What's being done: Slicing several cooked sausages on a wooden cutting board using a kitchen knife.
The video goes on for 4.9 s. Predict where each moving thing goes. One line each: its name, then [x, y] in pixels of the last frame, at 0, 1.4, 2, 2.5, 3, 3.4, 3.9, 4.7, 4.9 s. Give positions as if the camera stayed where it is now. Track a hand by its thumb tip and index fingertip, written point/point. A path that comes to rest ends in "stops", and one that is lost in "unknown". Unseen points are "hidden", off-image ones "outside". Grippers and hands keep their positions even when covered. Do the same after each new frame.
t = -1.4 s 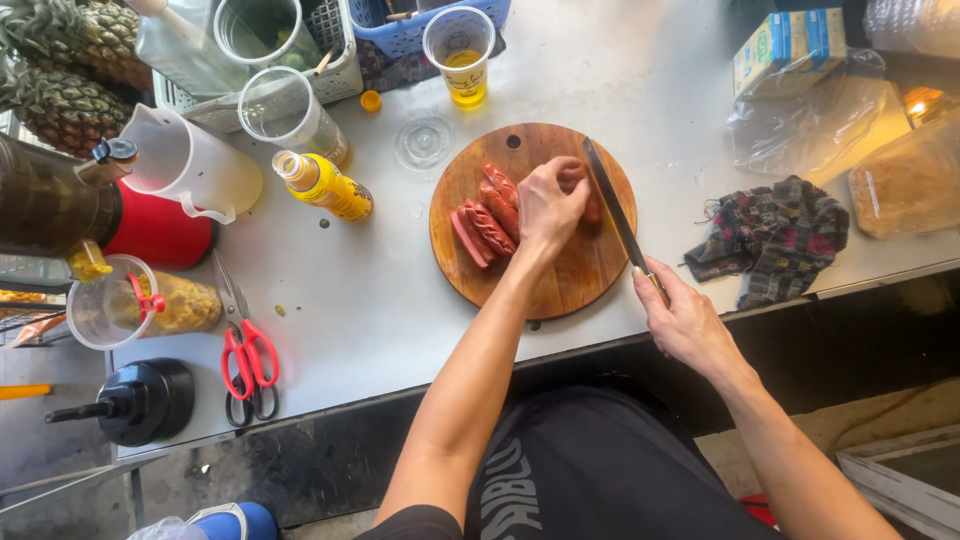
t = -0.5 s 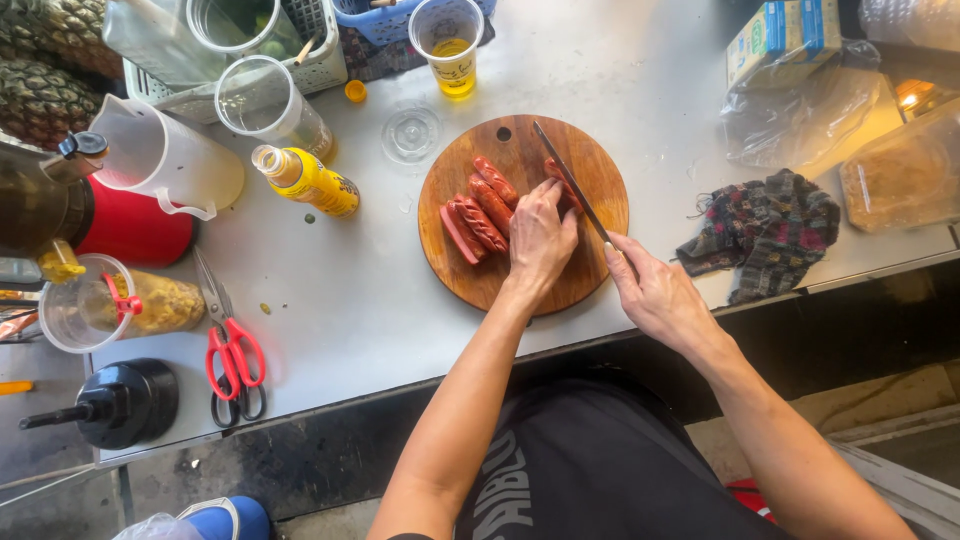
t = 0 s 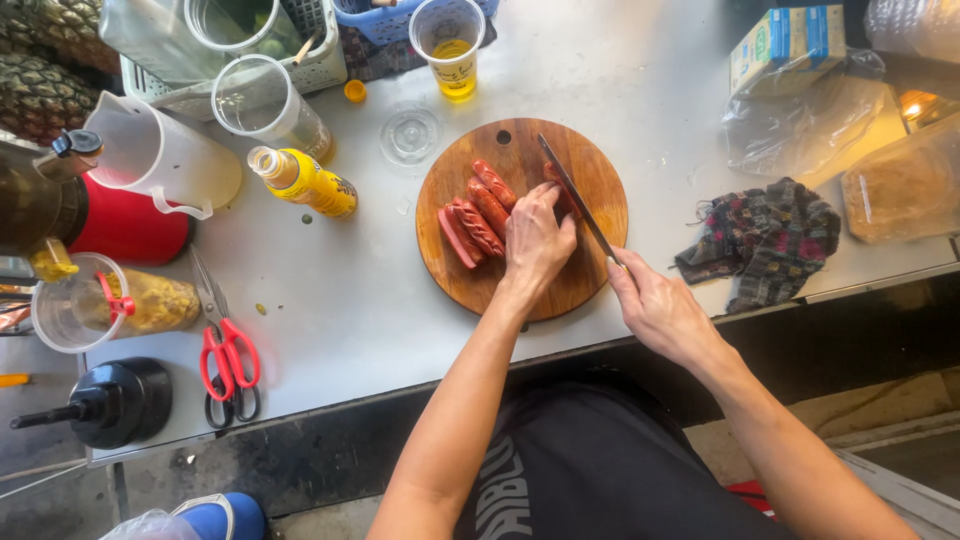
kitchen knife: [588, 219] [610, 208] [597, 231] [599, 216] [590, 212] [592, 219] [579, 213] [604, 214] [594, 220]
scored red sausage: [559, 186] [562, 189] [594, 168] stops
scored red sausage: [494, 185] [494, 185] [519, 157] [568, 190] [567, 190] [562, 187] [558, 195] [565, 187] [576, 179]
left hand: [574, 218]/[565, 188] [577, 217]/[567, 188] [524, 170]/[514, 157] [574, 212]/[565, 185] [575, 215]/[571, 187] [573, 217]/[569, 186] [564, 220]/[563, 190] [569, 214]/[562, 182] [530, 195]/[519, 170]
right hand: [613, 265]/[602, 249] [630, 254]/[620, 242] [625, 277]/[615, 262] [623, 264]/[614, 250] [614, 262]/[605, 242] [613, 267]/[605, 251] [596, 257]/[589, 241] [625, 263]/[616, 249] [616, 270]/[606, 256]

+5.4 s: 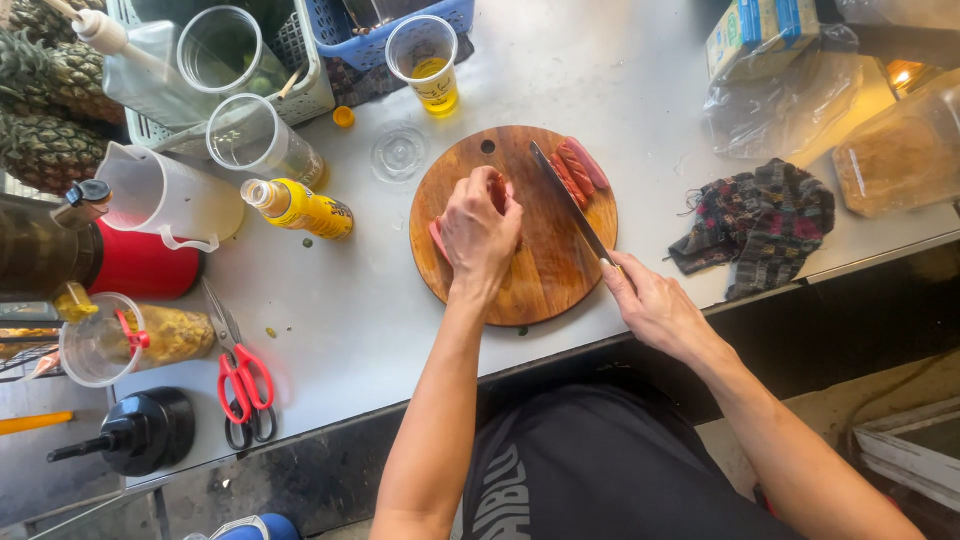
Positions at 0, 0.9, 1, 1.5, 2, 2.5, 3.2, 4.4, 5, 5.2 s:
kitchen knife: [582, 224] [576, 226] [569, 222] [567, 225] [568, 236] [565, 232] [572, 224] [550, 236] [540, 232] [549, 242]
scored red sausage: [497, 193] [539, 197] [539, 196] [544, 198] [543, 200] [542, 200] [540, 198] [523, 202] stops
left hand: [510, 197]/[496, 186] [547, 228]/[540, 202] [554, 232]/[546, 200] [554, 234]/[548, 197] [552, 235]/[547, 200] [550, 234]/[546, 200] [549, 237]/[538, 193] [535, 245]/[522, 204] stops
right hand: [607, 269]/[598, 260] [596, 271]/[589, 255] [594, 271]/[588, 254] [588, 276]/[581, 264] [585, 279]/[581, 271] [582, 276]/[577, 268] [592, 276]/[585, 260] [574, 285]/[568, 269] [563, 278]/[557, 264] [571, 291]/[568, 277]

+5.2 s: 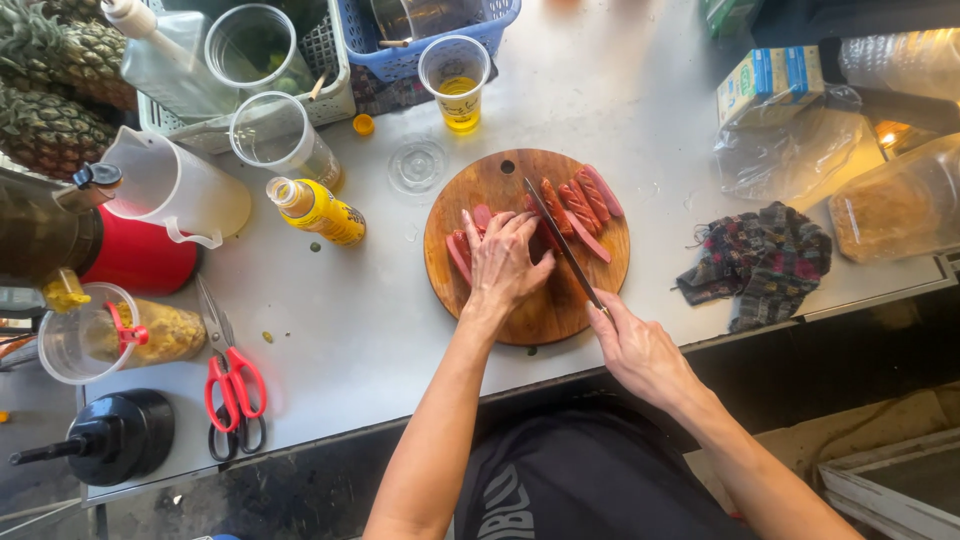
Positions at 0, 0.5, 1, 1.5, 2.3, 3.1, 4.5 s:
kitchen knife: [570, 260] [564, 249] [552, 231] [567, 238] [570, 253] [568, 250] [541, 240]
scored red sausage: [542, 225] [538, 226] [542, 228] [544, 227] [565, 227] stops
scored red sausage: hidden hidden hidden hidden [520, 238] [537, 226] [534, 226]
left hand: [549, 255]/[538, 219] [548, 256]/[538, 222] [556, 257]/[543, 224] [555, 255]/[543, 209] [531, 264]/[491, 207] [537, 254]/[520, 217] [530, 253]/[529, 230]
right hand: [593, 309]/[585, 296] [586, 299]/[578, 287] [579, 283]/[571, 274] [592, 290]/[584, 278] [599, 303]/[588, 290] [596, 306]/[585, 288] [561, 288]/[555, 276]

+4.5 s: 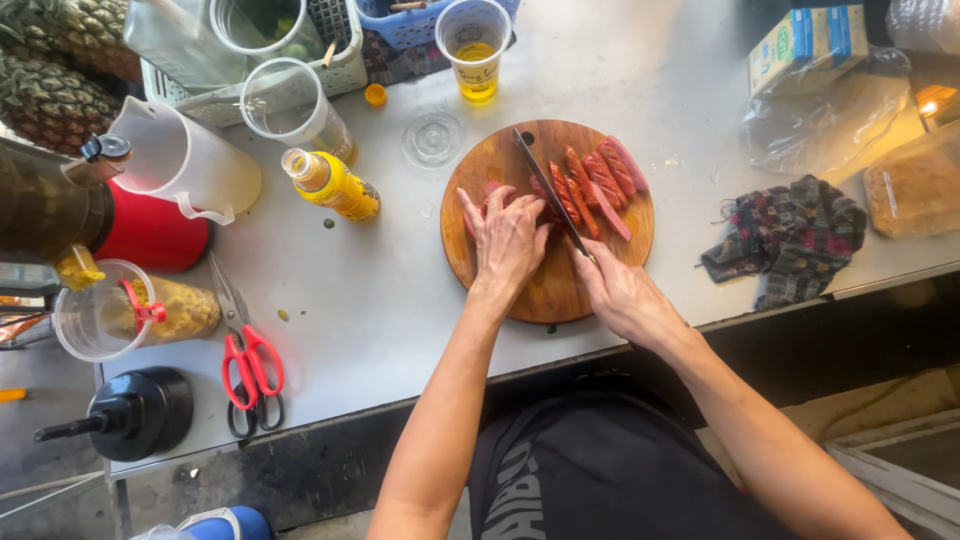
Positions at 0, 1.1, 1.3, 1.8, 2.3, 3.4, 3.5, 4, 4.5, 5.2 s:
kitchen knife: [561, 213] [591, 241] [591, 242] [566, 230] [574, 232] [569, 229] [564, 219] [556, 221] [549, 212] [560, 234]
scored red sausage: [550, 199] [567, 188] stops
left hand: [546, 228]/[544, 204] [552, 217]/[541, 184] [538, 205]/[521, 162] [511, 194]/[491, 191] [544, 193]/[531, 174] [544, 229]/[521, 178] [542, 230]/[526, 182] [541, 231]/[529, 187] stops
right hand: [583, 262]/[574, 251] [620, 296]/[611, 283] [623, 296]/[612, 284] [603, 289]/[589, 272] [604, 284]/[590, 271] [598, 281]/[587, 265] [593, 276]/[582, 260] [580, 273]/[572, 256] [574, 263]/[566, 246] [585, 286]/[574, 272]

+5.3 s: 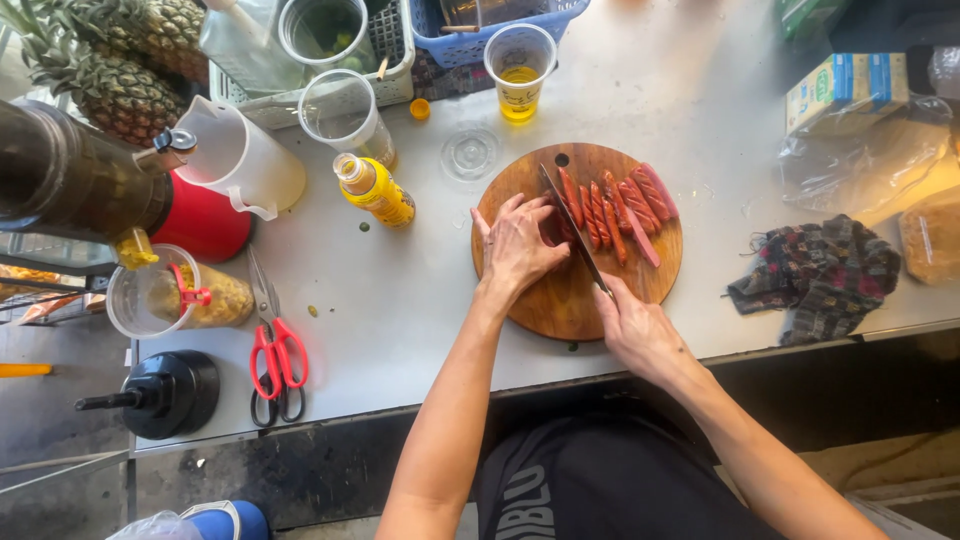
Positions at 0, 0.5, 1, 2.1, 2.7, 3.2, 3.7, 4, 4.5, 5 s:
kitchen knife: [579, 241] [602, 256] [584, 260] [590, 256] [600, 254] [598, 257] [593, 254] [583, 244] [573, 239] [575, 251]
scored red sausage: hidden hidden [530, 248] [542, 246] [554, 255] [557, 245] [566, 243] [560, 229] stops
left hand: [573, 246]/[557, 210] [561, 239]/[549, 199] [534, 215]/[514, 201] [542, 222]/[513, 206] [546, 239]/[539, 206] [565, 262]/[556, 219] [570, 272]/[556, 231] [563, 259]/[549, 221] stops
right hand: [600, 296]/[591, 282] [627, 312]/[616, 296] [617, 312]/[603, 292] [620, 308]/[606, 300] [631, 306]/[627, 285] [630, 307]/[631, 275] [622, 309]/[611, 292] [609, 298]/[598, 276] stops

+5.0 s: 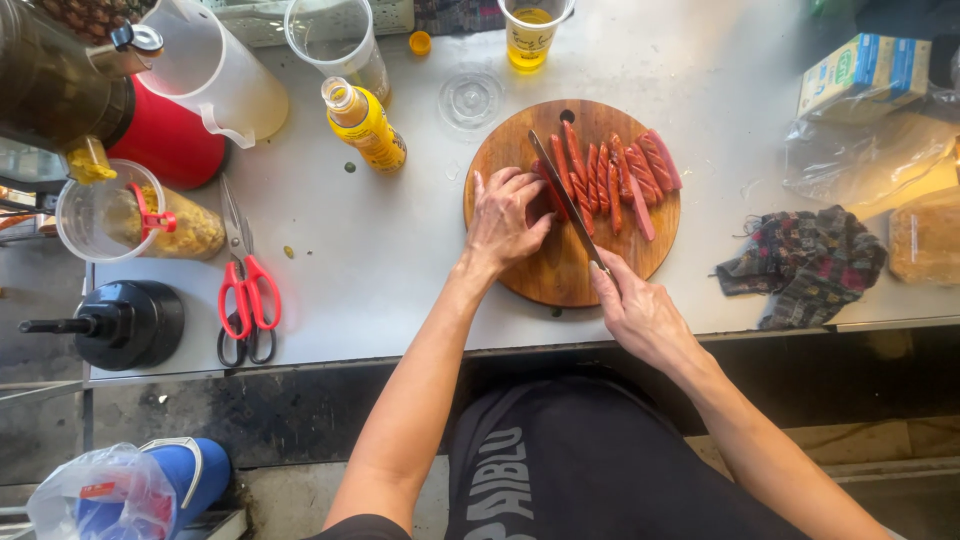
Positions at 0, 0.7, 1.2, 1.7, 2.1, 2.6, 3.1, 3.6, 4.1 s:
kitchen knife: [573, 214] [581, 223] [583, 234] [571, 223] [572, 227] [580, 224] [567, 217] stops
scored red sausage: [550, 193] [558, 200] [537, 189] [526, 214] [530, 215] [539, 191] stops
left hand: [553, 219]/[550, 183] [552, 225]/[547, 189] [542, 214]/[537, 172] [529, 201]/[511, 189] [536, 210]/[523, 187] [543, 205]/[551, 191] [541, 220]/[531, 183] stops
right hand: [597, 267]/[589, 247] [597, 278]/[585, 259] [609, 288]/[595, 270] [597, 282]/[582, 262] [599, 282]/[585, 264] [604, 276]/[595, 257] [591, 273]/[582, 251] [589, 268]/[575, 245] [589, 270]/[574, 249]

